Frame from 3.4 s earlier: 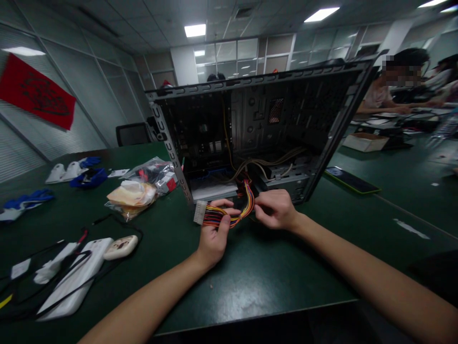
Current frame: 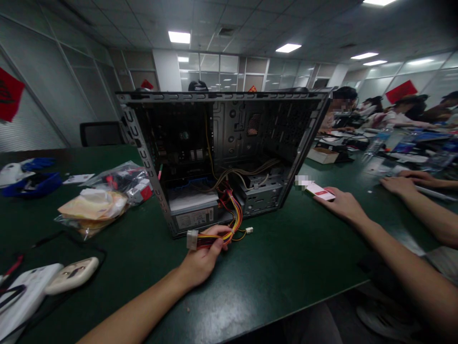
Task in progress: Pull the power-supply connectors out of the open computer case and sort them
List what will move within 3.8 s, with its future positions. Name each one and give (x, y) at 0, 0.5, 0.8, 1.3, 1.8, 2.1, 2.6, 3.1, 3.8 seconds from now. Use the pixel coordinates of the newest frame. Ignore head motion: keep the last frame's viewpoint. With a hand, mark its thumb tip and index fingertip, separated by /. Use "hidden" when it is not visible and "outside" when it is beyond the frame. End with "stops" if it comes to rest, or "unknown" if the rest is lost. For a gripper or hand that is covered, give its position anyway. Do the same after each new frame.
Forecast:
multicolored power cable bundle with white 24-pin connector: (213, 238) (213, 239) (213, 240) (214, 241) (212, 244) (218, 248) (221, 236) (221, 229) (223, 237)
left hand: (221, 237)/(230, 232) (222, 238)/(231, 233) (222, 238)/(231, 233) (224, 241)/(232, 234) (211, 250)/(228, 240) (218, 255)/(241, 248) (230, 244)/(235, 254) (228, 235)/(231, 253) (235, 250)/(235, 257)

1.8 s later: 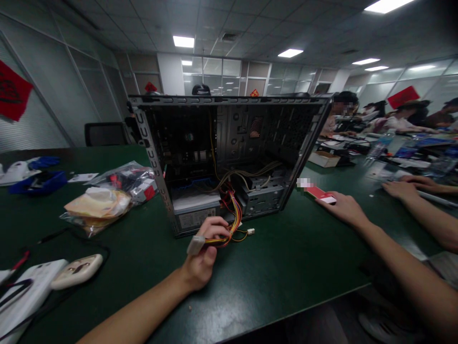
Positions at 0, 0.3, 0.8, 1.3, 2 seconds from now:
multicolored power cable bundle with white 24-pin connector: (215, 243) (221, 246) (224, 236) (223, 229) (225, 237)
left hand: (214, 248)/(231, 239) (221, 253)/(243, 248) (233, 243)/(237, 253) (230, 235)/(233, 253) (237, 249)/(237, 257)

